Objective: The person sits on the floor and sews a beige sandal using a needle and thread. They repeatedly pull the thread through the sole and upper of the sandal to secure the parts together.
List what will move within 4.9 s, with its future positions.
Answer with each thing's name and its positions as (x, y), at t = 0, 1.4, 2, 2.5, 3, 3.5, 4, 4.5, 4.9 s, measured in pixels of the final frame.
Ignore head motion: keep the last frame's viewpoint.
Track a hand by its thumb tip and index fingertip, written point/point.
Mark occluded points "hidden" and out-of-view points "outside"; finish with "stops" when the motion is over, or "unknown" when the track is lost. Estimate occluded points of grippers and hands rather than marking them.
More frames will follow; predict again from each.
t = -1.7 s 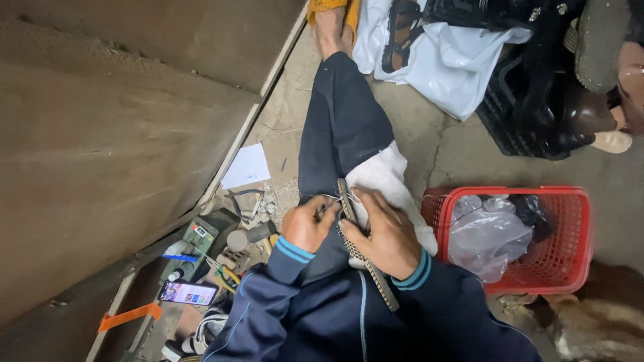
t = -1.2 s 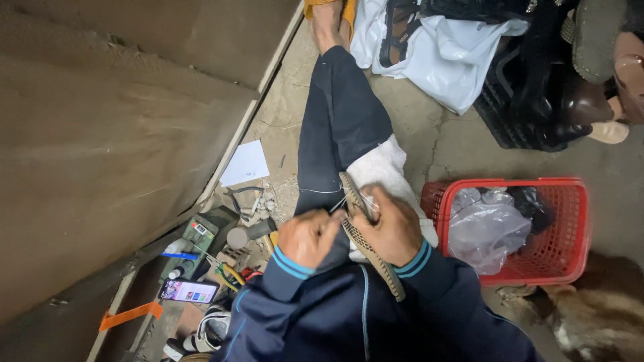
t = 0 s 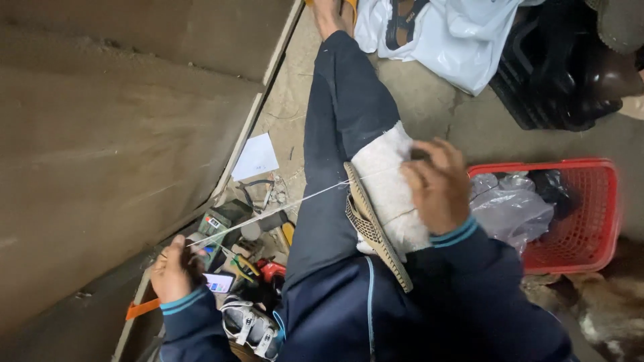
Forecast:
beige flip-flop sandal: (375, 227) (370, 226) (380, 224) (390, 220) (393, 242) (404, 354) outside (395, 281) (364, 231)
sewing awl needle: (187, 251) (339, 207) (330, 198) (374, 195) (389, 227) outside outside (372, 236) (346, 205)
white thread: (287, 206) (328, 201) (334, 191) stops
left hand: (180, 238)/(183, 254) (344, 199)/(353, 185) (331, 207)/(337, 192) (360, 215)/(372, 200) (366, 254)/(379, 228) outside outside (343, 254)/(365, 238) (318, 224)/(339, 204)
right hand: (406, 164)/(407, 168) (382, 222)/(375, 215) (375, 209)/(386, 195) (399, 210)/(400, 193) (415, 240)/(402, 213) (429, 354)/(420, 311) outside/(446, 343) (388, 257)/(391, 227) (355, 231)/(358, 214)

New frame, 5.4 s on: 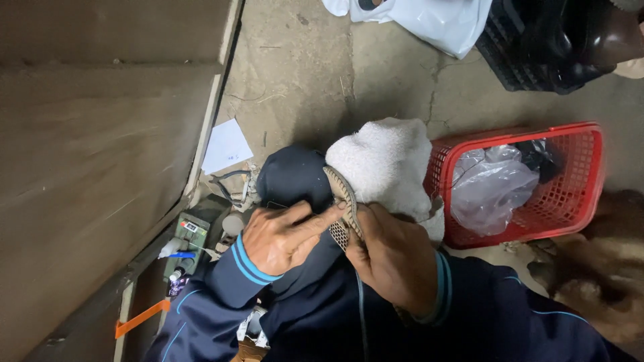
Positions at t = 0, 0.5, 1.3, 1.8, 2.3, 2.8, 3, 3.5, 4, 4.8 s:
beige flip-flop sandal: (348, 223) (354, 276) (355, 282) (348, 273) (356, 272) (349, 265) (349, 268) (349, 268) (348, 267) (363, 247)
sewing awl needle: (340, 206) (314, 220) (318, 213) (317, 206) (325, 204) (311, 210) (250, 230) (279, 223) (304, 221) (334, 214)
white thread: (337, 189) (363, 193) (328, 198) (328, 198) (336, 194) (334, 202) (296, 209) (301, 216) (311, 201) (325, 184)
left hand: (317, 223)/(339, 206) (303, 230)/(313, 217) (309, 217)/(312, 215) (310, 209)/(311, 209) (321, 211)/(319, 214) (318, 215)/(299, 221) (276, 229)/(248, 246) (275, 217)/(287, 236) (312, 219)/(314, 221) (329, 214)/(321, 197)
right hand: (350, 234)/(355, 224) (418, 191)/(435, 189) (363, 242)/(359, 242) (349, 234)/(350, 231) (347, 203)/(336, 195) (354, 214)/(338, 179) (350, 209)/(340, 184) (416, 302)/(399, 305) (333, 244)/(337, 202) (358, 225)/(378, 240)

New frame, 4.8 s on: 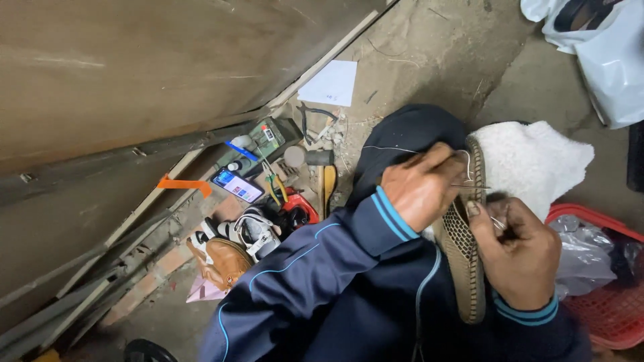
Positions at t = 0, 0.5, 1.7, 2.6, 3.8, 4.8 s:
beige flip-flop sandal: (466, 231) (467, 229) (469, 237) (456, 232) (457, 235) (505, 237)
sewing awl needle: (463, 185) (451, 180) (470, 191) (292, 166) (431, 190) (522, 219)
white thread: (458, 156) (456, 163) (455, 169) (416, 175) (464, 186) (429, 165)
left hand: (456, 183)/(462, 162) (439, 187)/(450, 180) (463, 192)/(459, 186) (309, 156)/(310, 164) (433, 190)/(455, 182) (488, 237)/(505, 222)
right hand: (476, 208)/(489, 233) (481, 203)/(498, 237) (489, 204)/(497, 234) outside (572, 233)/(536, 249) (573, 289)/(564, 263)

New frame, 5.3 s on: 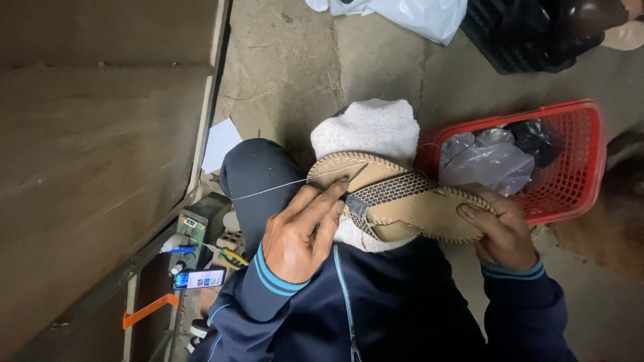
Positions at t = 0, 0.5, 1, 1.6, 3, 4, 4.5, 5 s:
beige flip-flop sandal: (401, 199) (415, 200) (421, 195) (373, 235) (299, 249) (310, 257) (318, 249) (312, 253)
sewing awl needle: (354, 174) (355, 169) (351, 172) (340, 173) (290, 187) (301, 189) (283, 200) (263, 215)
white thread: (287, 184) (287, 184) (287, 184) (287, 184) (287, 184) (318, 179) (314, 189) (290, 189)
left hand: (338, 208)/(345, 180) (337, 196)/(350, 182) (331, 202)/(345, 183) (317, 191)/(337, 173) (279, 204)/(286, 189) (290, 194)/(293, 196) (291, 207)/(274, 215) (279, 215)/(261, 233)
right hand: (464, 210)/(446, 189) (458, 221)/(451, 194) (409, 210)/(425, 191) (371, 226)/(370, 195) (332, 289)/(324, 232) (329, 192)/(321, 176) (328, 203)/(309, 168) (333, 210)/(337, 221)

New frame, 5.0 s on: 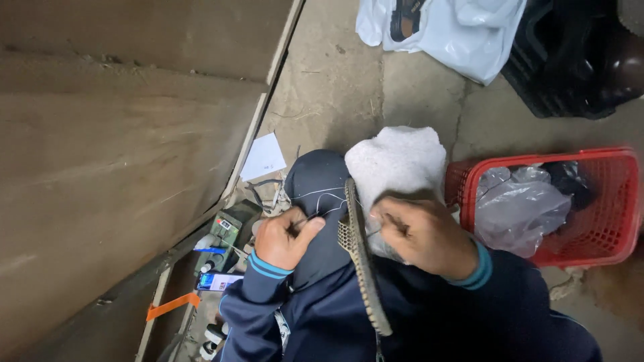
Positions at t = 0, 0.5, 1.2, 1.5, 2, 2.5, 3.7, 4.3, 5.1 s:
beige flip-flop sandal: (362, 255) (362, 255) (355, 252) (367, 250) (373, 252) (411, 224) (410, 224) (366, 241) (366, 241)
sewing awl needle: (306, 219) (298, 219) (306, 221) (332, 211) (326, 252) (328, 189) (339, 212) (145, 262) (331, 206)
white thread: (330, 199) (317, 206) (327, 207) (327, 195) (324, 198) (336, 193) (352, 211) (257, 220) (299, 206)
left hand: (321, 221)/(301, 236) (314, 218)/(310, 237) (321, 214)/(302, 234) (345, 211)/(341, 207) (346, 243)/(329, 261) (342, 189)/(318, 203) (348, 219)/(345, 225) (142, 246)/(153, 262) (344, 204)/(347, 198)
right hand: (381, 217)/(384, 228) (380, 301)/(372, 277) (344, 330)/(351, 238) (368, 328)/(373, 232) (383, 319)/(388, 226) (470, 246)/(448, 225) (473, 248)/(463, 257) (534, 233)/(538, 237) (378, 201)/(375, 214)

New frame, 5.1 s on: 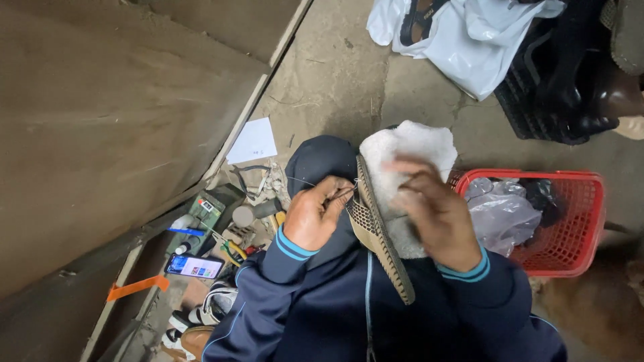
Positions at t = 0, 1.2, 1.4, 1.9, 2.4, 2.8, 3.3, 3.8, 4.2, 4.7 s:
beige flip-flop sandal: (377, 231) (421, 223) (428, 221) (427, 222) (432, 223) (438, 228) (384, 249) (384, 245) (358, 255) (348, 258)
sewing awl needle: (340, 194) (340, 193) (363, 195) (415, 189) (423, 187) (412, 184) (362, 193) (372, 185) (362, 194) (355, 203)
white thread: (322, 186) (396, 178) (396, 178) (396, 178) (396, 178) (396, 178) (396, 178) (396, 178) (396, 178) (402, 201)
left hand: (353, 194)/(356, 187) (354, 195)/(354, 169) (364, 204)/(370, 191) (394, 213)/(409, 198) (403, 209)/(416, 197) (390, 209)/(404, 196) (334, 215)/(359, 194) (350, 198)/(371, 183) (344, 204)/(358, 194) (345, 206)/(355, 203)
right hand: (399, 190)/(391, 204) (472, 250)/(461, 226) (490, 237)/(483, 213) (489, 234)/(483, 219) (492, 232)/(487, 222) (462, 256)/(476, 225) (405, 267)/(392, 219) (399, 257)/(399, 213) (392, 273)/(376, 231) (372, 208)/(376, 197)

